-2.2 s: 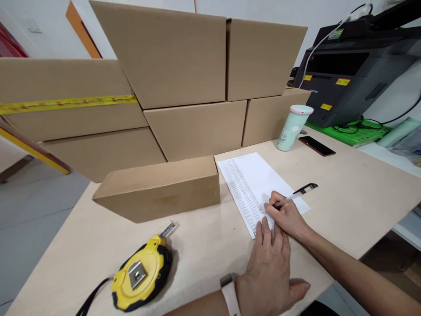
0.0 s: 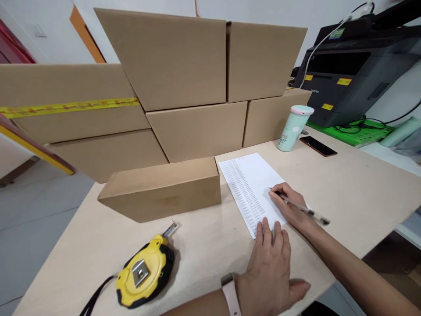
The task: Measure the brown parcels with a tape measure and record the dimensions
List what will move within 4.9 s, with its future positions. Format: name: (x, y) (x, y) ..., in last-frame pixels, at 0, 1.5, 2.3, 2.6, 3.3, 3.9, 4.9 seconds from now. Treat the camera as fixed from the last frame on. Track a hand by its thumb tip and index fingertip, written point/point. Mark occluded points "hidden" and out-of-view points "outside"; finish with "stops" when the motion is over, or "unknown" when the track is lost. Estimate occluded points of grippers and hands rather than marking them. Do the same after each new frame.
black and clear pen: (300, 207) (278, 210) stops
yellow and black tape measure: (145, 272) (103, 286) outside outside (74, 295) (64, 281) (61, 284)
small brown parcel with white label: (163, 189) (173, 199) (178, 263) stops
left hand: (316, 288)/(287, 232) (114, 313)/(118, 262) unknown
right hand: (272, 193)/(274, 196) (195, 196)/(190, 167) (222, 263)/(204, 242) (188, 264)/(192, 256) (229, 210)/(232, 213) (228, 216)/(233, 209) (227, 219)/(233, 214)

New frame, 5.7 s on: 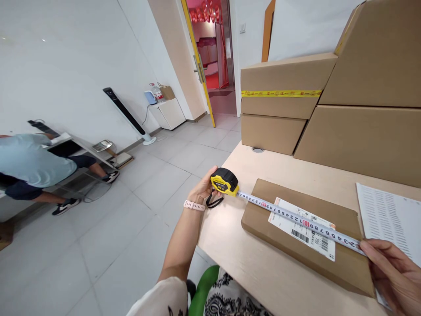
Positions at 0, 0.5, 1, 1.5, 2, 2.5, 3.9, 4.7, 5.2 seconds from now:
yellow and black tape measure: (224, 182) (224, 182) (243, 302) (280, 304) outside outside outside (230, 261) (239, 217)
small brown parcel with white label: (304, 233) (304, 233) (304, 233) (304, 233) (304, 233) (304, 233) (304, 233) (304, 233) (313, 213)
left hand: (221, 172)/(226, 177) (222, 172)/(227, 176) outside/(268, 255) (292, 302)/(297, 266) outside/(313, 295) outside/(317, 304) outside/(308, 294) (227, 287)/(234, 217) (234, 230)/(242, 181)

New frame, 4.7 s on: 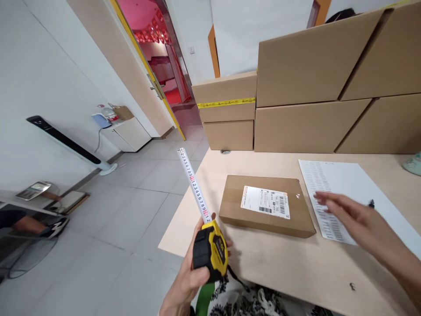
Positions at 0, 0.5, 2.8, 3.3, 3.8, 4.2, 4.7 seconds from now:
yellow and black tape measure: (210, 251) (209, 208) hidden hidden hidden (242, 239) (212, 242)
small brown parcel with white label: (266, 205) (269, 189) (263, 171) stops
left hand: (208, 270)/(210, 214) (203, 218)/(208, 179) unknown
right hand: (324, 202)/(314, 194) (303, 206)/(310, 176) (275, 147)/(270, 153) (275, 148)/(269, 153) (275, 148)/(270, 153) (276, 145)/(270, 147) (288, 184)/(293, 157)

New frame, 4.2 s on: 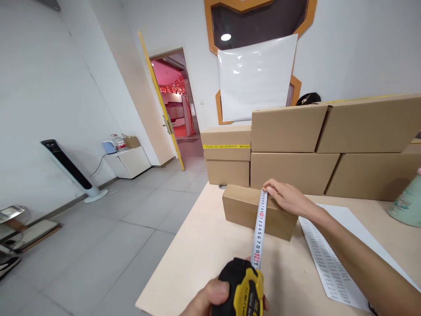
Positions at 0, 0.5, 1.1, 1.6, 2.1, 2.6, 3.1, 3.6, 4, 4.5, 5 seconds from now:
yellow and black tape measure: (239, 289) (207, 293) (200, 305) (199, 305) (199, 309) (210, 310) outside outside (198, 257) (209, 216) (206, 216)
small brown parcel with white label: (259, 211) (262, 211) (266, 234) (267, 234) (267, 236) (263, 240) (254, 243) stops
left hand: (221, 282)/(251, 258) outside/(214, 253) outside/(213, 256) outside/(213, 257) outside/(213, 261) outside/(223, 268) outside/(265, 293) outside/(254, 284) (191, 252)/(215, 242) unknown
right hand: (269, 187)/(264, 188) (284, 227)/(287, 199) (294, 244)/(290, 223) (294, 244)/(290, 222) (294, 245)/(290, 224) (299, 247)/(289, 232) (341, 241)/(325, 228) (358, 264)/(348, 263) (312, 248)/(307, 241) (293, 235)/(293, 238) (288, 241)/(289, 241)

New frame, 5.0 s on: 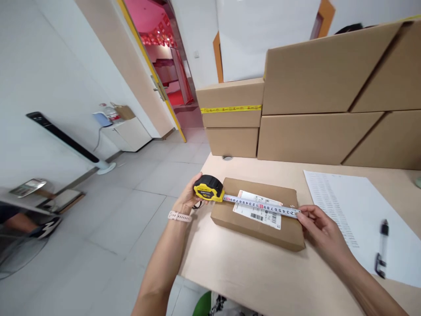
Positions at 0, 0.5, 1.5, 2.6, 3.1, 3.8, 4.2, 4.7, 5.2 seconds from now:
yellow and black tape measure: (209, 189) (198, 188) (198, 187) (198, 188) (198, 188) (185, 224) (183, 241) (199, 206) (202, 215)
small brown parcel with white label: (258, 212) (258, 212) (258, 212) (258, 212) (258, 212) (258, 212) (256, 213) (260, 201) (262, 179)
left hand: (202, 176)/(209, 180) (192, 176)/(199, 177) (192, 175)/(199, 176) (192, 176)/(200, 177) (194, 177)/(201, 178) (171, 215)/(198, 214) (167, 241)/(185, 227) (182, 199)/(202, 193) (183, 207)/(210, 201)
right hand: (298, 213)/(297, 212) (295, 217)/(298, 212) (298, 213)/(300, 214) (297, 214)/(299, 215) (297, 213)/(299, 216) (352, 231)/(334, 213) (307, 238)/(288, 228) (300, 220)/(294, 197) (284, 191)/(288, 170)

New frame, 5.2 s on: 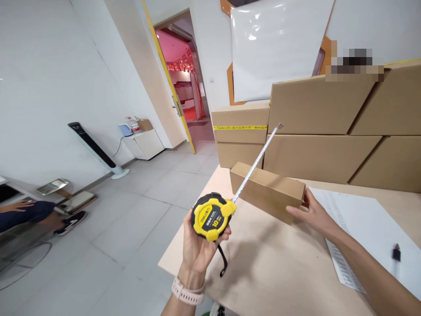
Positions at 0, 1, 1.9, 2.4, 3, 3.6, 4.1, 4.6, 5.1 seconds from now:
yellow and black tape measure: (212, 217) (226, 312) (228, 311) (229, 313) (229, 314) (230, 314) (231, 315) outside (202, 244)
small brown parcel with white label: (267, 192) (261, 223) stops
left hand: (197, 208)/(220, 205) outside/(224, 280) outside/(229, 283) outside/(229, 286) outside/(229, 287) outside/(229, 286) outside/(236, 274) outside/(240, 276) (195, 258)/(202, 217)
right hand: (288, 204)/(292, 184) (286, 197)/(276, 190) (276, 200)/(262, 195) (276, 200)/(262, 195) (277, 200)/(263, 195) (277, 200)/(262, 195) (276, 201)/(262, 196) (275, 201)/(261, 196) (318, 224)/(307, 209)

